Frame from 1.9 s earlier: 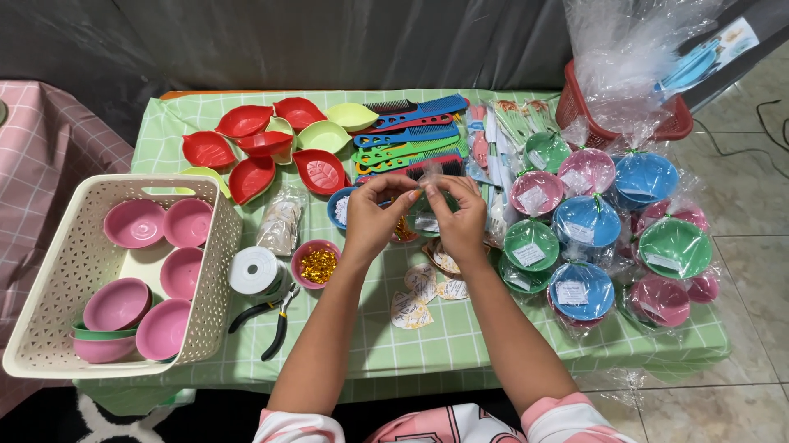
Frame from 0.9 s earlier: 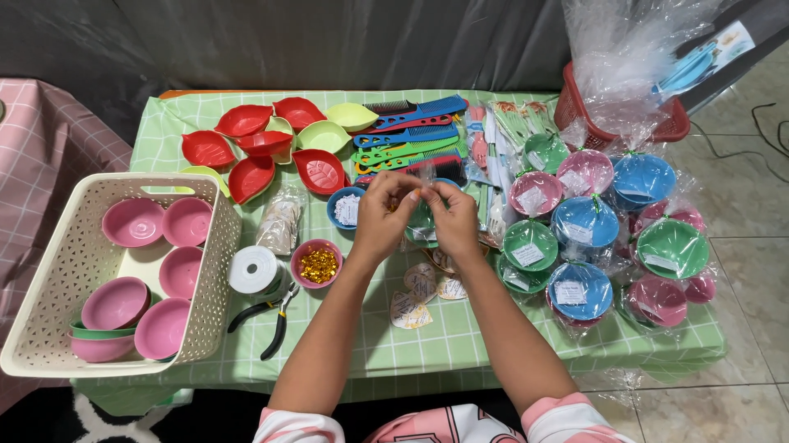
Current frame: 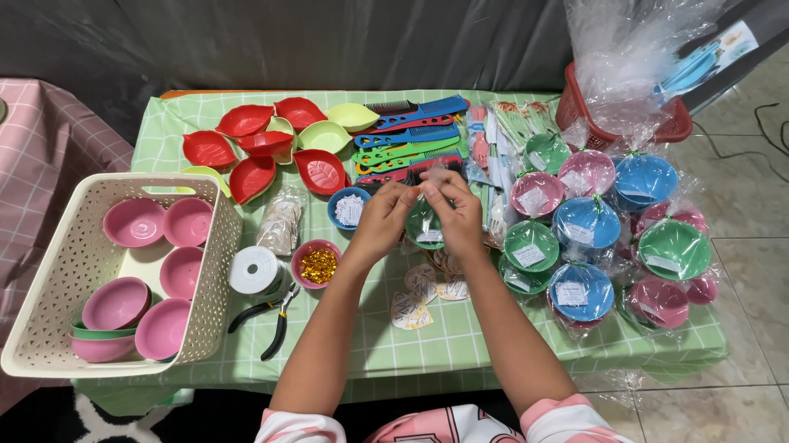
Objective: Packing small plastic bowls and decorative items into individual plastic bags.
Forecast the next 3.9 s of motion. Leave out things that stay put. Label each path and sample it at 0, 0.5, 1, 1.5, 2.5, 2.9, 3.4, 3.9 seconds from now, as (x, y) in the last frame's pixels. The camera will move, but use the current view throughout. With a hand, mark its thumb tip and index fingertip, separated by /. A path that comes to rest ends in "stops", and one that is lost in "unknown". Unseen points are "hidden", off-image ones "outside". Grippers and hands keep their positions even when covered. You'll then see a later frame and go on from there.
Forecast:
green bowl in clear plastic bag: (425, 225) (427, 224) (425, 217) (424, 228) (409, 229) (415, 226) stops
left hand: (419, 186)/(424, 197) (427, 195)/(430, 186) (421, 190)/(426, 182) (424, 193)/(431, 191) (424, 198)/(419, 195) (428, 196)/(422, 194) (424, 196)/(418, 197) (433, 209)/(428, 210)
right hand: (425, 185)/(415, 190) (428, 183)/(411, 187) (429, 189)/(435, 190) (427, 202)/(434, 166) (436, 189)/(423, 173) (440, 187)/(446, 188) (445, 197)/(434, 180) (435, 187)/(432, 189)

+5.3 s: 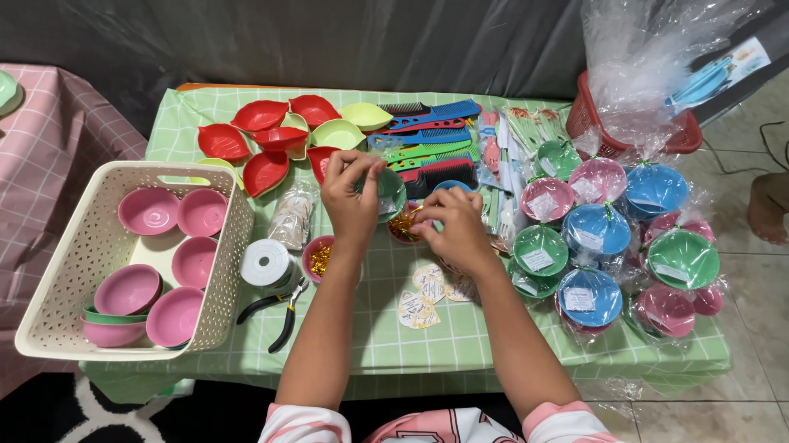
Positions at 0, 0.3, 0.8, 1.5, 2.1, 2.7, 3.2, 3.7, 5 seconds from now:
green bowl in clear plastic bag: (385, 194) (385, 194) (395, 199) (426, 221) (425, 218) (426, 231) (414, 244) (420, 228) (442, 221)
left hand: (381, 161)/(383, 164) (381, 160)/(382, 163) (394, 165)/(394, 165) (433, 189)/(439, 186) (428, 184)/(431, 179) (445, 204)/(441, 180) (440, 222)/(426, 176) (433, 199)/(423, 178) (445, 200)/(451, 194)
right hand: (414, 229)/(418, 225) (418, 236)/(419, 231) (426, 228)/(419, 225) (439, 195)/(451, 173) (443, 188)/(447, 167) (438, 212)/(445, 185) (429, 229)/(431, 211) (431, 208)/(436, 201) (449, 195)/(456, 184)

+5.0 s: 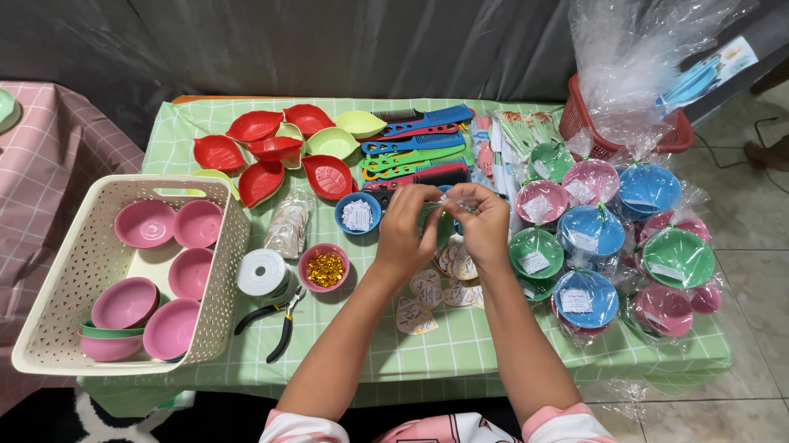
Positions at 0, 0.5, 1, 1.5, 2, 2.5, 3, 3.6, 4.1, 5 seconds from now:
green bowl in clear plastic bag: (435, 226) (440, 229) (432, 225) (428, 233) (423, 223) (450, 240) outside (715, 337) (709, 339) (709, 339)
left hand: (437, 206)/(442, 199) (438, 202)/(443, 196) (420, 197)/(421, 191) (420, 201)/(428, 198) (414, 191)/(416, 192) (434, 200)/(438, 206) (456, 215)/(457, 216) (435, 289)/(435, 284) (427, 296)/(426, 290) (436, 306)/(428, 297)
right hand: (442, 200)/(449, 189) (442, 192)/(450, 180) (420, 207)/(433, 202) (436, 203)/(433, 204) (435, 196)/(437, 188) (454, 262)/(454, 247) outside (687, 348)/(718, 327) outside (754, 93)/(716, 85)

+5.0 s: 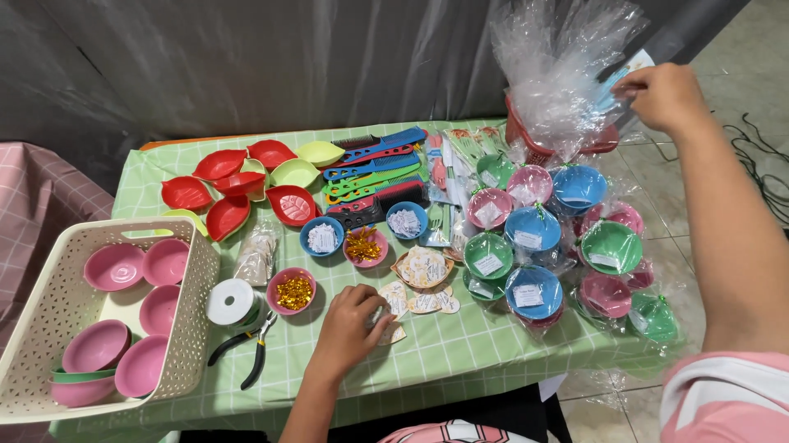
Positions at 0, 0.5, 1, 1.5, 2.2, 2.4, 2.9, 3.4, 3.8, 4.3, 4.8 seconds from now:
empty clear plastic bag: hidden (590, 77) (669, 125) (358, 294) (347, 324) (364, 344) (368, 356) stops
bunch of printed paper tags: (401, 308) (397, 310) (403, 301) (390, 312) (384, 302) (383, 304) (371, 308) (371, 313) (411, 275) (418, 265) (418, 265)
left hand: (392, 316)/(384, 309) (401, 357)/(392, 302) (385, 322)/(375, 301) (368, 282)/(349, 232) (343, 285)/(352, 302) (348, 321)/(352, 315) (359, 331)/(361, 315) (361, 337)/(354, 321) (364, 336)/(355, 324) (364, 333)/(359, 326) (361, 335)/(361, 332)
right hand: (644, 95)/(614, 91) (619, 120)/(602, 61) (706, 210)/(693, 182) (366, 258)/(341, 218) (422, 317)/(420, 301) (413, 335)/(405, 314) (384, 323)/(374, 292) (381, 324)/(377, 292) (421, 285)/(410, 261) (425, 233)/(408, 209) (371, 221)/(356, 157)

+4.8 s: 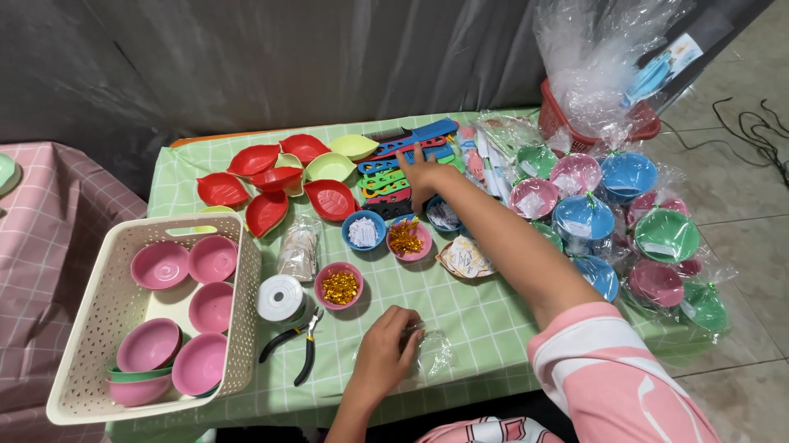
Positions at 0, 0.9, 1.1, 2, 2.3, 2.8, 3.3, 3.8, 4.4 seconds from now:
empty clear plastic bag: (427, 354) (425, 354) (424, 354) (428, 355) (424, 338) (429, 338) (435, 356) (435, 358) (424, 345)
bunch of printed paper tags: (466, 257) (466, 257) (466, 257) (466, 257) (466, 257) (466, 257) (466, 257) (457, 263) (438, 211)
pile of colorful plastic combs: (401, 170) (393, 153) (387, 148) (402, 148) stops
blue bowl of white labels: (443, 214) (443, 214) (443, 214) (410, 203) (394, 193) stops
brown leaf-shaped dish of tags: (465, 258) (465, 258) (465, 258) (465, 258) (465, 258) (465, 258) (465, 258) (460, 266) (441, 212)
left hand: (418, 330)/(418, 327) (418, 332)/(417, 325) (418, 331)/(416, 326) (418, 330)/(418, 324) (418, 314)/(415, 297) (443, 295)/(442, 284) (460, 307)/(456, 290) (460, 306)/(448, 278) (433, 291)/(427, 291)
right hand: (414, 215)/(396, 150) (420, 193)/(394, 143) (413, 180)/(393, 131) (429, 211)/(390, 184) (424, 207)/(396, 175) (445, 232)/(454, 225) (448, 223)/(440, 203) (465, 278)/(452, 243) (436, 229)/(440, 193)

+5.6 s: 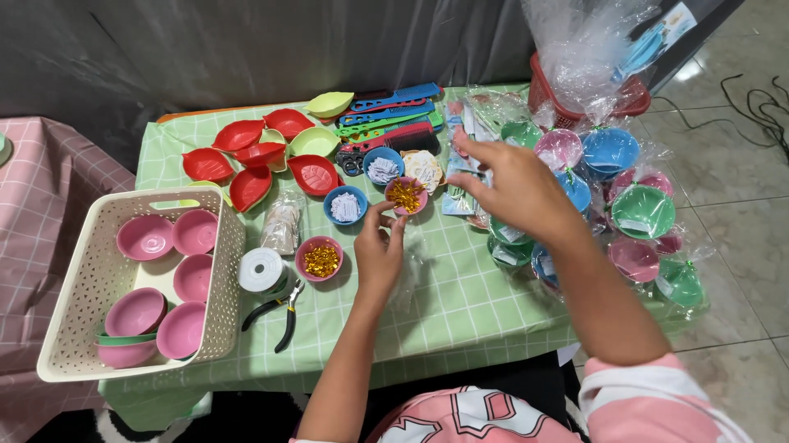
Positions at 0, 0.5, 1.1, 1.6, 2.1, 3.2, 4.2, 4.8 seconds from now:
empty clear plastic bag: (407, 271) (399, 203) (413, 178) (413, 216) (410, 212) (401, 230) (404, 211) (409, 224)
empty pink plastic bowl: (192, 278) (192, 278) (192, 278) (192, 278) (192, 278) (192, 278) (192, 278) (382, 154)
left hand: (400, 218)/(392, 203) (380, 167)/(363, 147) (404, 194)/(384, 162) (388, 192)/(388, 174) (380, 175)/(382, 171) (380, 174)/(380, 172) (179, 265)/(186, 271) (358, 161)/(352, 127)
right hand: (452, 182)/(452, 148) (414, 175)/(409, 145) (443, 146)/(448, 147) (396, 181)/(401, 160) (411, 167)/(403, 164) (413, 172)/(410, 176) (413, 168)/(411, 174) (393, 193)/(393, 197)

